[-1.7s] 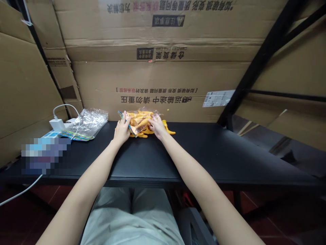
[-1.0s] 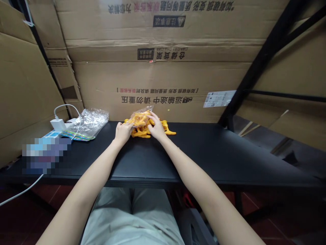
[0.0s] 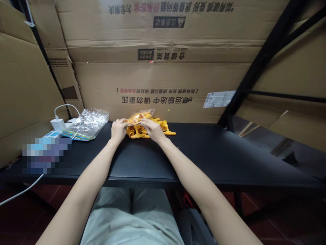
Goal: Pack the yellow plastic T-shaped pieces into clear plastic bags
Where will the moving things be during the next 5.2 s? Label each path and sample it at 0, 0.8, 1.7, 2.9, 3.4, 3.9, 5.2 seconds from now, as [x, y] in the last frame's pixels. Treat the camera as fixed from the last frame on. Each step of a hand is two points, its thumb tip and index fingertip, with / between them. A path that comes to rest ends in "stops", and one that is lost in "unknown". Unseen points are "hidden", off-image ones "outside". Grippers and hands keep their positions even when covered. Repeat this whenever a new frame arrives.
clear plastic bag with colorful header: [139, 118] [140, 117] [140, 106] [135, 125] [137, 124] [141, 129] [137, 128]
left hand: [126, 125]/[130, 124] [131, 114]/[133, 115] [128, 99]/[130, 99] [125, 113]/[122, 118] [125, 115]/[124, 116] [128, 122]/[125, 127] [121, 117]/[121, 123]
right hand: [143, 125]/[137, 123] [153, 114]/[149, 114] [153, 97]/[148, 95] [151, 118]/[152, 128] [153, 112]/[153, 116] [153, 116]/[154, 119] [148, 117]/[150, 121]

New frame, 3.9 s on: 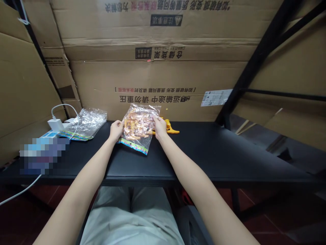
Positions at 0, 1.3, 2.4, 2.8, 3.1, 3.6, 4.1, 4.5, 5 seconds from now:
clear plastic bag with colorful header: [139, 128] [135, 127] [132, 125] [140, 113] [141, 112] [144, 111] [145, 110] [135, 106] [117, 109]
left hand: [126, 121]/[124, 126] [120, 116]/[119, 123] [116, 116]/[118, 121] [128, 119]/[126, 129] [125, 119]/[125, 127] [127, 121]/[125, 118] [140, 134]/[150, 124] [132, 131]/[142, 124] [118, 128]/[124, 121]
right hand: [152, 115]/[152, 118] [146, 116]/[148, 120] [147, 116]/[147, 118] [156, 113]/[154, 114] [157, 112]/[155, 113] [158, 114]/[157, 114] [161, 112]/[158, 113] [151, 116]/[148, 116] [140, 131]/[138, 123]

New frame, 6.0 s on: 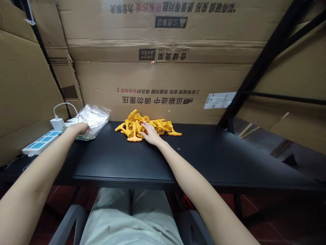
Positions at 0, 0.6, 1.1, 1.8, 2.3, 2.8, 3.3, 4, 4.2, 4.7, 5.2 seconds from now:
clear plastic bag with colorful header: [93, 119] [91, 120] [86, 119] [84, 117] [82, 115] [84, 117] [86, 118] stops
stack of clear plastic bags: [88, 131] [85, 127] [84, 125] [82, 123] [80, 122] [81, 123] [83, 125] [82, 127] stops
yellow T-shaped handle: [121, 127] [121, 127] [121, 127] [121, 127] [121, 127] [121, 127] [121, 127] [125, 127] [125, 127] [128, 126] [128, 125]
left hand: [84, 133]/[89, 132] [98, 135]/[105, 130] [97, 131]/[99, 125] [98, 129]/[103, 126] [97, 131]/[102, 125] [97, 131]/[105, 126] [106, 128]/[113, 124] [123, 126]/[125, 125] [125, 122]/[128, 121] [132, 128]/[134, 128] [128, 126]/[130, 120]

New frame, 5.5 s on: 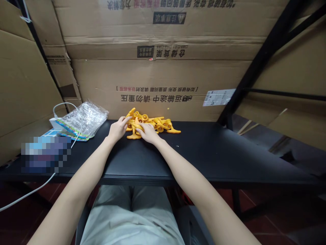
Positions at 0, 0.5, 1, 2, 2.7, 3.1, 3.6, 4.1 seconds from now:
yellow T-shaped handle: [127, 123] [128, 123] [127, 123] [124, 121] [123, 119] [122, 119] [120, 120] [119, 119]
left hand: [126, 125]/[130, 117] [128, 126]/[131, 117] [126, 125]/[129, 118] [124, 125]/[126, 121] stops

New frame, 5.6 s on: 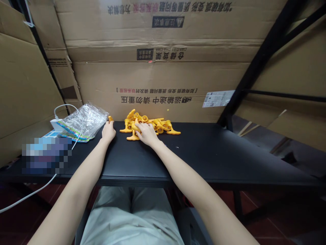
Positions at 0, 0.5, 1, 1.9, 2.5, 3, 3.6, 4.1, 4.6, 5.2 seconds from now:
yellow T-shaped handle: [111, 119] [115, 126] [112, 125] [111, 121] stops
yellow plastic cap: [136, 128] [137, 128] [142, 124] [141, 124] [142, 125] [154, 116] [183, 125] [172, 120] stops
yellow T-shaped handle: [173, 131] [173, 131] [173, 131] [173, 131] [173, 131] [173, 131] [173, 131] [173, 131] [173, 131] [160, 130]
yellow plastic cap: hidden hidden hidden hidden hidden hidden [168, 124] [168, 124] [168, 124] [157, 118]
left hand: [112, 128]/[114, 122] [116, 132]/[118, 127] [112, 133]/[114, 132] [108, 130]/[114, 125] [110, 130]/[115, 125] [111, 129]/[116, 125] [118, 129]/[124, 126] [118, 129]/[123, 126] [117, 129]/[123, 126] [122, 121]/[128, 117]
right hand: [137, 131]/[134, 126] [137, 131]/[135, 126] [141, 125]/[140, 120] [140, 127]/[139, 122] [140, 127]/[139, 121] [151, 118]/[153, 114] [180, 127]/[183, 126] [176, 125]/[175, 126] [174, 125]/[173, 126] unknown

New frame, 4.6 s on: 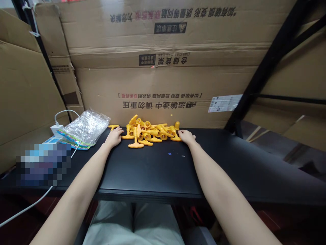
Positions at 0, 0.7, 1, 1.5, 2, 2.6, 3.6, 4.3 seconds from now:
yellow T-shaped handle: [176, 138] [163, 137] [155, 136] [139, 134] [131, 131] [131, 132] [128, 132] [121, 129]
yellow plastic cap: [172, 129] [160, 123] [153, 120] [153, 132] [152, 132] [151, 130] [153, 131] [181, 132]
left hand: [119, 135]/[125, 132] [123, 127]/[129, 123] [140, 136]/[141, 128] [138, 137]/[141, 131] [128, 134]/[129, 129] [128, 134]/[129, 128] [127, 134]/[128, 129] [123, 129]/[124, 130]

